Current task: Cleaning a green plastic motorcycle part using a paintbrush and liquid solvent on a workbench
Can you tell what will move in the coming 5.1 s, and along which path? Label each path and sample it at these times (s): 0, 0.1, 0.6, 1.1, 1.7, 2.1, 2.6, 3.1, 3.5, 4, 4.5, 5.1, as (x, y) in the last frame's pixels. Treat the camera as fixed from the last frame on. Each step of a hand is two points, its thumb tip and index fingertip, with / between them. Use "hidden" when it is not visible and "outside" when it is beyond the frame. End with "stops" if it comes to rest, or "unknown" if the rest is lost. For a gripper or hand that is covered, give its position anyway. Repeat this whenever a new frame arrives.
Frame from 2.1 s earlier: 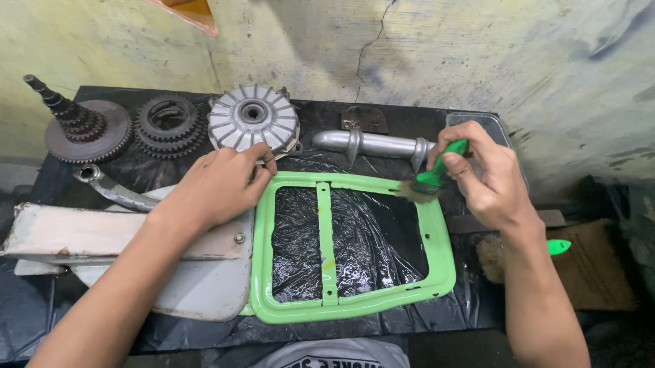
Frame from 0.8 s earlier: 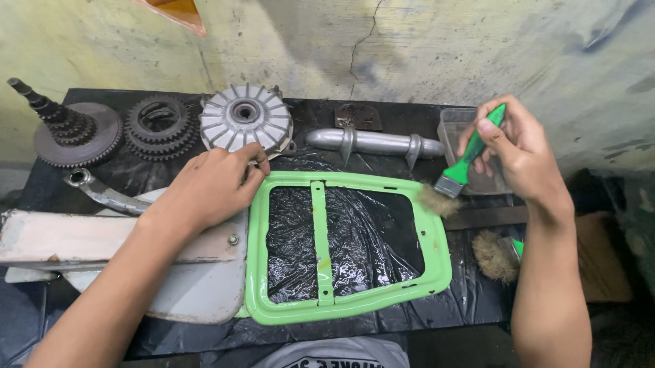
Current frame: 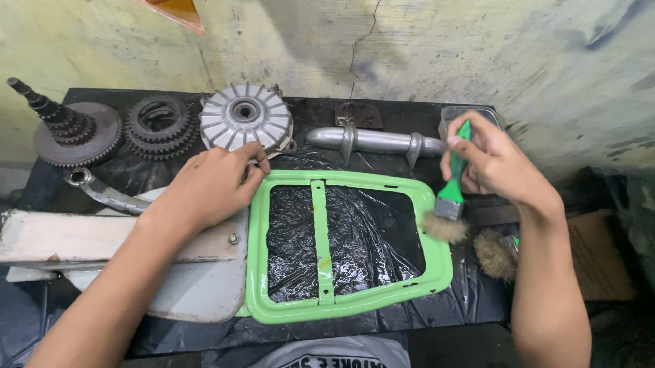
green-handled paintbrush: (452, 188) (452, 164) (447, 218) (452, 164) (444, 215) (454, 154) (449, 164) (438, 161) (438, 165) (437, 155) (396, 148) (406, 152)
right hand: (449, 140)/(450, 143) (469, 113)/(475, 120) (422, 174)/(426, 177) (469, 110)/(477, 115) (424, 171)/(418, 173) (474, 107)/(483, 110) (462, 112)/(462, 110) (453, 112)/(461, 110) (443, 118)/(458, 111) (447, 123)/(452, 112) (411, 147)/(418, 141) (429, 144)/(434, 132)

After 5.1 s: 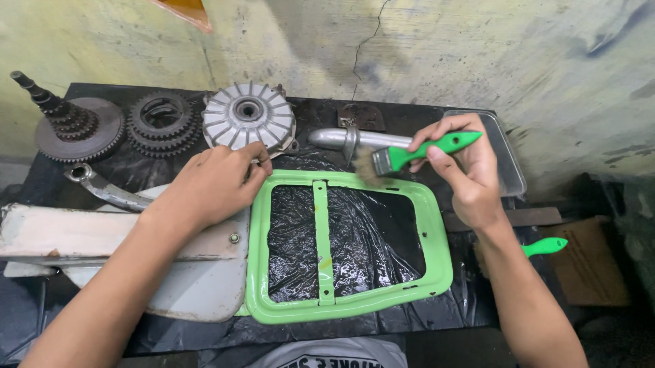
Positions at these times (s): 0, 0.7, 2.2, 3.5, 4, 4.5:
green-handled paintbrush: (409, 154) (391, 168) (454, 198) (442, 161) (425, 164) (427, 164)
right hand: (433, 147)/(438, 135) (411, 164)/(413, 157) (450, 168)/(445, 161) (453, 131)/(455, 118) (437, 133)/(439, 113) (435, 134)/(439, 117)

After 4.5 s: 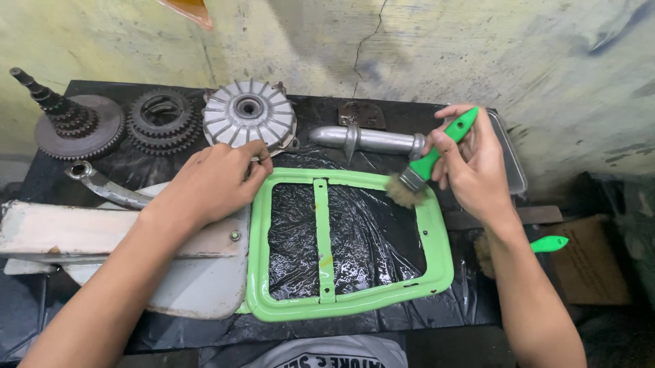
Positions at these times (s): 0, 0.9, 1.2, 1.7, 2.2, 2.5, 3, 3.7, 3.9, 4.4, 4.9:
green-handled paintbrush: (428, 163) (395, 166) (442, 168) (450, 164) (452, 197) (453, 195) (460, 207) (450, 193) (450, 195) (451, 174) (450, 192)
right hand: (436, 132)/(440, 115) (409, 160)/(426, 151) (445, 148)/(460, 140) (464, 144)/(482, 131) (446, 161)/(448, 149) (450, 163)/(453, 151) (457, 180)/(450, 171) (452, 162)/(437, 163) (448, 162)/(438, 164) (460, 141)/(449, 143) (448, 155)/(438, 157)

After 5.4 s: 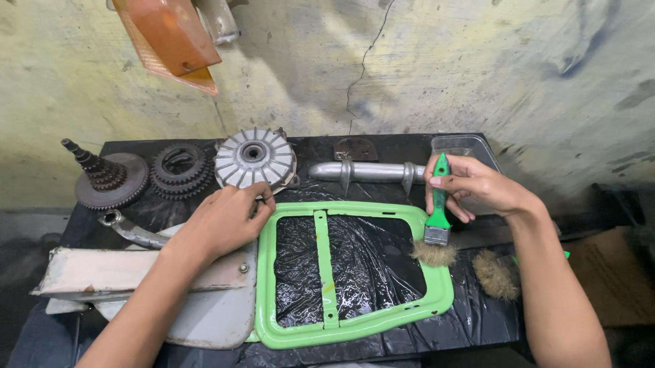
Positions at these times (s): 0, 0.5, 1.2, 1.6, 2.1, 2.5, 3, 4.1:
green-handled paintbrush: (438, 215) (438, 215) (439, 225) (433, 188) (444, 213) (440, 217) (443, 208) (436, 245)
right hand: (432, 181)/(421, 183) (432, 180)/(420, 180) (428, 190)/(415, 190) (439, 155)/(432, 153) (446, 186)/(441, 189) (431, 188)/(424, 188) (438, 180)/(433, 182) (418, 216)/(416, 223)

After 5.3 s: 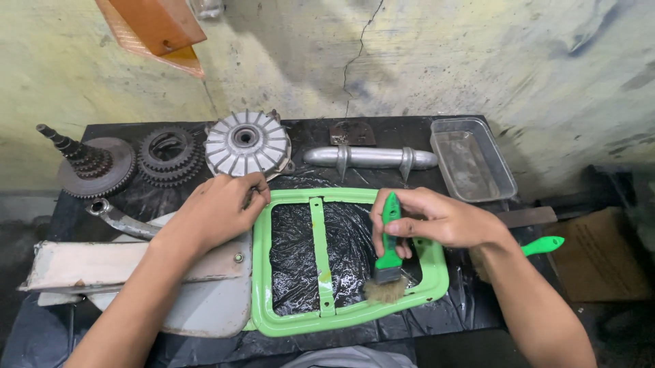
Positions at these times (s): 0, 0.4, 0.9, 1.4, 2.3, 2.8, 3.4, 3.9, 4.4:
green-handled paintbrush: (389, 255) (358, 268) (338, 216) (341, 229) (342, 201) (347, 217) (344, 213) (309, 217) (306, 227)
left hand: (258, 195)/(257, 203) (258, 194)/(257, 203) (258, 196)/(258, 203) (259, 196)/(258, 203) (258, 194)/(258, 201) (258, 195)/(256, 203) (247, 181)/(254, 181) (269, 186)/(252, 111) (271, 179)/(267, 168)
right hand: (383, 228)/(371, 233) (354, 242)/(346, 249) (347, 190)/(342, 190) (351, 204)/(342, 204) (360, 201)/(350, 202) (360, 222)/(356, 220) (368, 220)/(335, 208) (341, 218)/(306, 211) (339, 226)/(303, 225)

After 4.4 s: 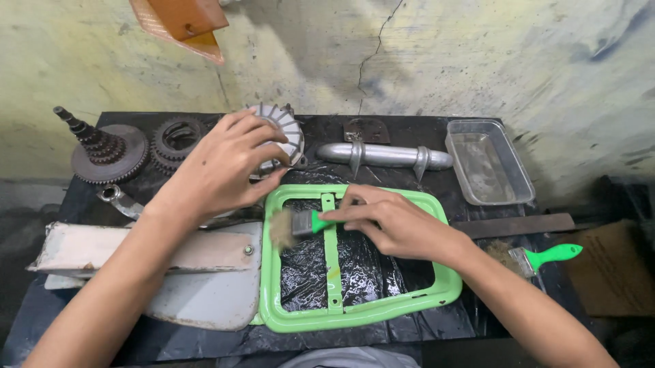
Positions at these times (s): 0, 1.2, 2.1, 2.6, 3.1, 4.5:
green-handled paintbrush: (320, 221) (321, 214) (323, 207) (321, 255) (323, 215) (325, 207)
left hand: (286, 170)/(283, 159) (276, 185)/(276, 182) (266, 198)/(277, 190) stops
right hand: (353, 221)/(317, 218) (354, 220)/(319, 212) (353, 216)/(317, 206) (354, 246)/(317, 251) (361, 220)/(319, 214) (362, 213)/(321, 205)

